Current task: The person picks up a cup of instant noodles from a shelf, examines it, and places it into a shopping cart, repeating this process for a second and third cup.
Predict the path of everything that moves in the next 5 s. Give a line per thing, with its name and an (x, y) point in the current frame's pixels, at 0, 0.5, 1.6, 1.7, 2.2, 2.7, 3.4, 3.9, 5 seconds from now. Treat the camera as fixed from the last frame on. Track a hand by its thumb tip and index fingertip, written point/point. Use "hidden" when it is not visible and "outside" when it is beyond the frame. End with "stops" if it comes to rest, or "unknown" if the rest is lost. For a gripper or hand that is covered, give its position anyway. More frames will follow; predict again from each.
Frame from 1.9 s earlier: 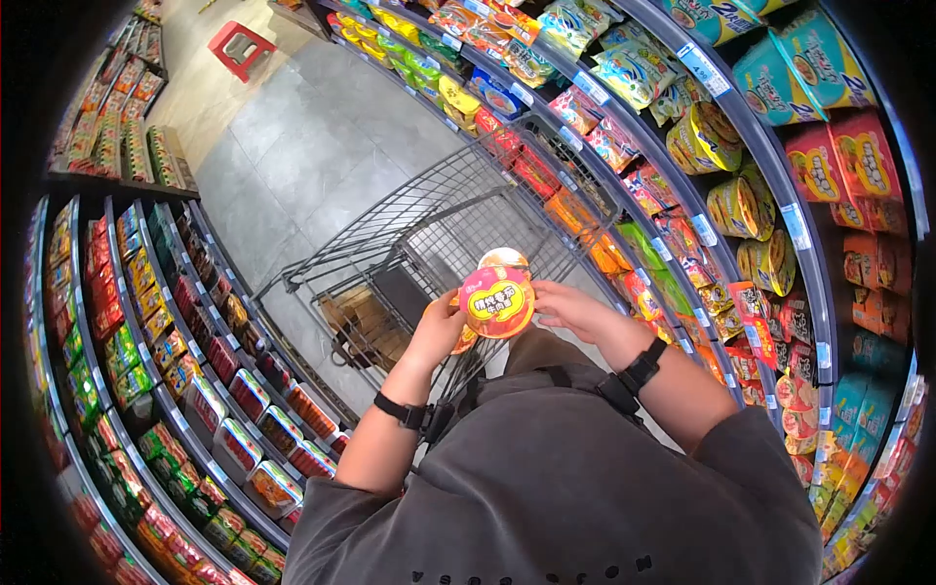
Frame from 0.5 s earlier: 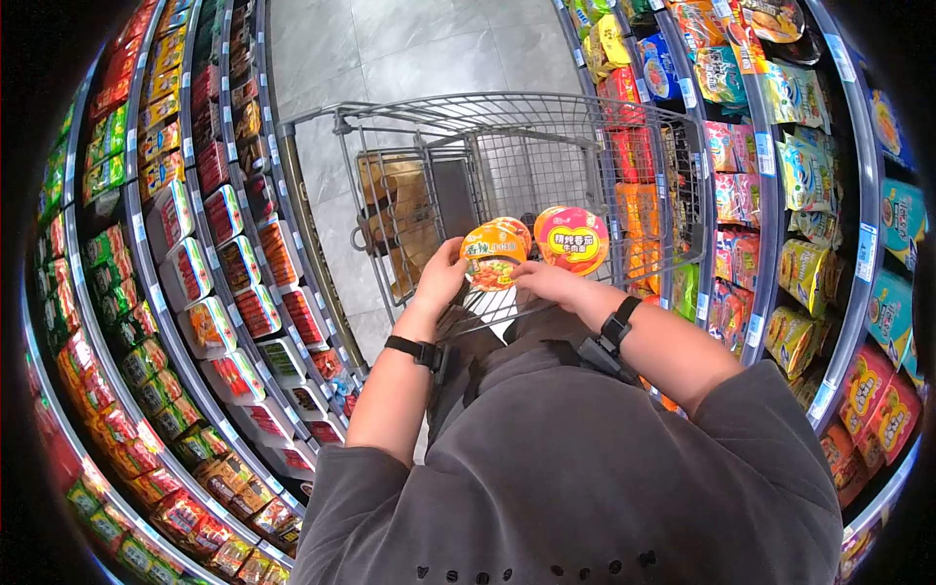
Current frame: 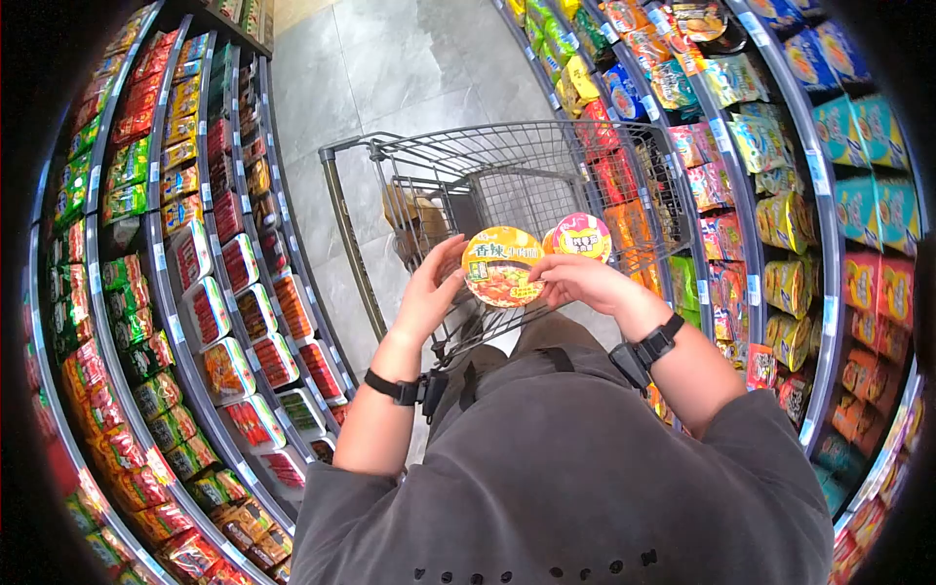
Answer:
orange instant noodle cup: (503, 266) (527, 406) (756, 489) (761, 490) (817, 486) (835, 449) stops
left hand: (463, 273)/(462, 238) (513, 424)/(507, 302) (726, 499)/(774, 457) (731, 499)/(777, 461) (794, 499)/(838, 458) (823, 459)/(852, 429) (810, 453)/(845, 434) (761, 455)/(779, 447) (455, 314)/(458, 288)
right hand: (544, 275)/(532, 281) (614, 411)/(578, 382) (725, 516)/(748, 487) (731, 518)/(754, 492) (777, 519)/(801, 501) (810, 482)/(829, 470) (787, 503)/(806, 488) (746, 502)/(755, 487) (658, 377)/(650, 343)

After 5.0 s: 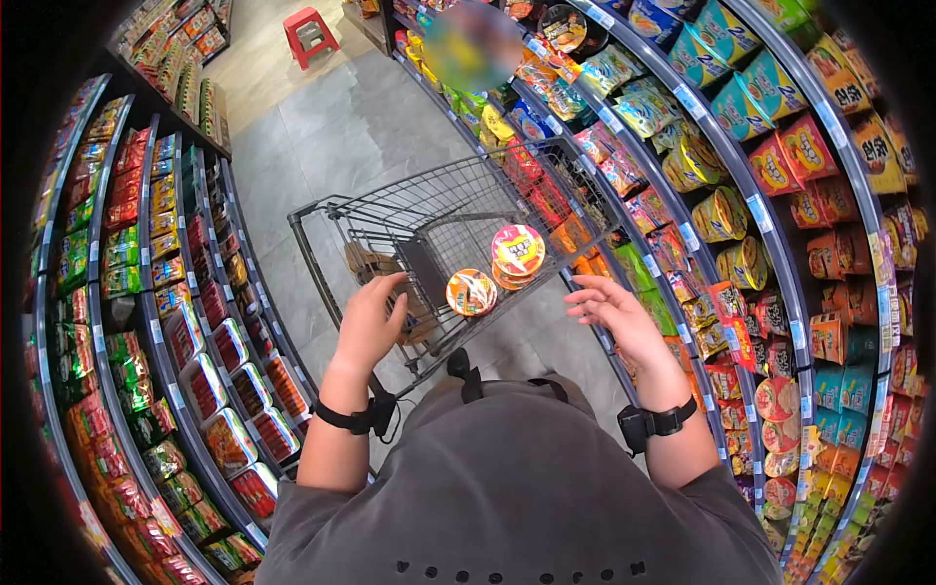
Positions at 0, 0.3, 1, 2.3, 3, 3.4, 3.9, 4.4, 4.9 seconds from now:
pink instant noodle cup: (518, 250) (518, 250) (518, 249) (474, 272) (659, 321) (758, 343) (800, 320) (818, 258) (800, 241)
left hand: (404, 296)/(402, 276) (411, 285)/(409, 264) (498, 259)/(483, 248) (472, 283)/(453, 230) (667, 337)/(664, 290) (746, 369)/(759, 317) (787, 337)/(807, 289) (813, 269)/(823, 230) (802, 240)/(803, 214)
right hand: (590, 302)/(574, 280) (570, 289)/(558, 270) (541, 250)/(542, 248) (534, 256)/(511, 256) (673, 358)/(675, 324) (754, 394)/(770, 358) (804, 374)/(821, 342) (821, 305)/(836, 281) (812, 278)/(814, 260)

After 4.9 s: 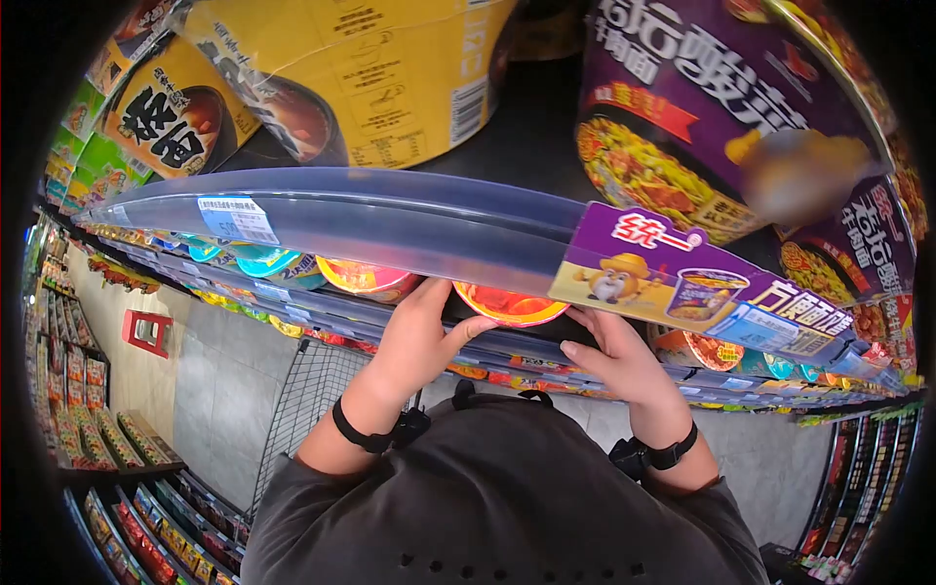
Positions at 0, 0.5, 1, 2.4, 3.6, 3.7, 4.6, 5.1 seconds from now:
pink instant noodle cup: (510, 301) (495, 272) stops
orange instant noodle cup: (358, 495) (358, 495) (358, 495) (358, 495) (358, 496) (362, 494) (314, 532) outside
left hand: (493, 325)/(471, 272) (464, 339)/(429, 281) (472, 484)/(446, 456) outside (353, 511)/(355, 511) (355, 510)/(358, 510) (301, 552)/(289, 536) outside
right hand: (566, 346)/(561, 294) (570, 361)/(571, 283) (603, 461)/(581, 443) outside/(333, 582) (353, 501)/(361, 499) (356, 501)/(365, 498) (327, 530)/(325, 532) outside

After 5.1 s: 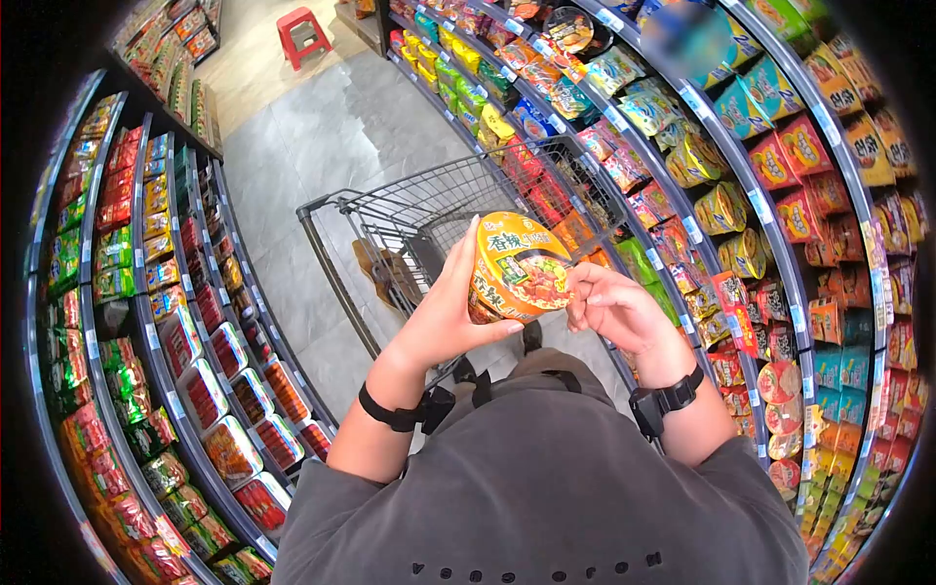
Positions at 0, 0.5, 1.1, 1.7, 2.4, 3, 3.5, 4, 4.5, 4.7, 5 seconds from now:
orange instant noodle cup: (519, 269) (671, 294) (786, 351) (815, 324) (822, 268) stops
left hand: (519, 328)/(474, 217) (659, 339)/(627, 225) (773, 379)/(797, 318) (791, 342)/(818, 300) (810, 284)/(817, 250) (805, 281)/(815, 247) (770, 324)/(781, 297) (736, 333)/(748, 301) (527, 314)/(525, 274) (430, 322)/(420, 286) (392, 327)/(381, 294)
right hand: (595, 294)/(572, 284) (719, 356)/(702, 308) (767, 404)/(782, 367) (800, 378)/(819, 349) (817, 314)/(832, 292) (814, 327)/(825, 302) (786, 401)/(788, 378) (766, 412)/(762, 395) (692, 380)/(681, 358) (639, 364)/(623, 342) (601, 349)/(583, 328)

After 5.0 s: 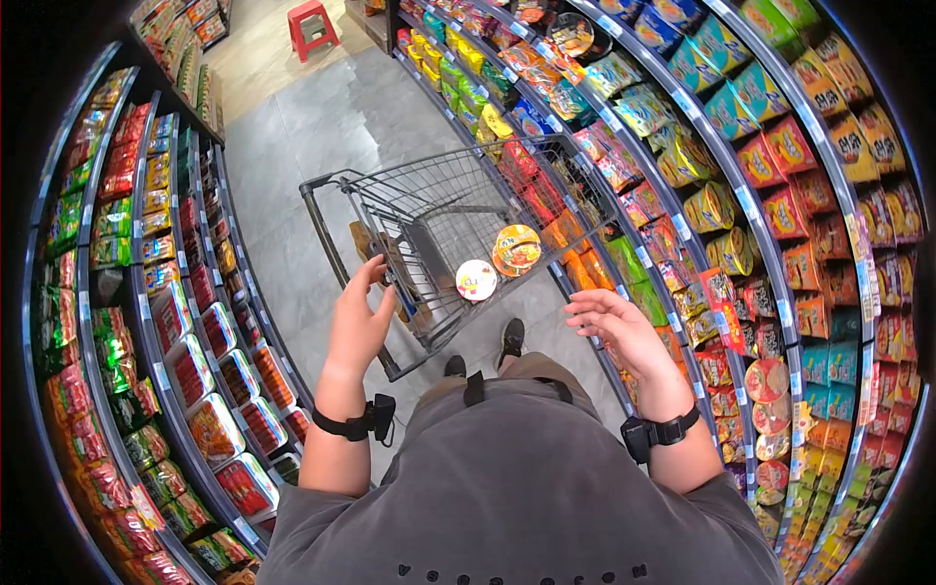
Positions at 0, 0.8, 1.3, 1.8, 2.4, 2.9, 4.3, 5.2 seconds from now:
orange instant noodle cup: (516, 249) (516, 249) (518, 245) (516, 257) (500, 223) (535, 246) (772, 392) (831, 320)
left hand: (389, 289)/(380, 257) (419, 248)/(410, 224) (491, 242)/(482, 234) (508, 252)/(498, 248) (482, 235)/(473, 193) (515, 291)/(509, 205) (776, 413)/(802, 370) (831, 333)/(843, 297)
right hand: (591, 317)/(574, 298) (567, 239)/(552, 232) (541, 232)/(536, 234) (532, 244)/(526, 249) (543, 211)/(531, 209) (600, 276)/(587, 238) (774, 441)/(787, 416) (839, 369)/(850, 349)

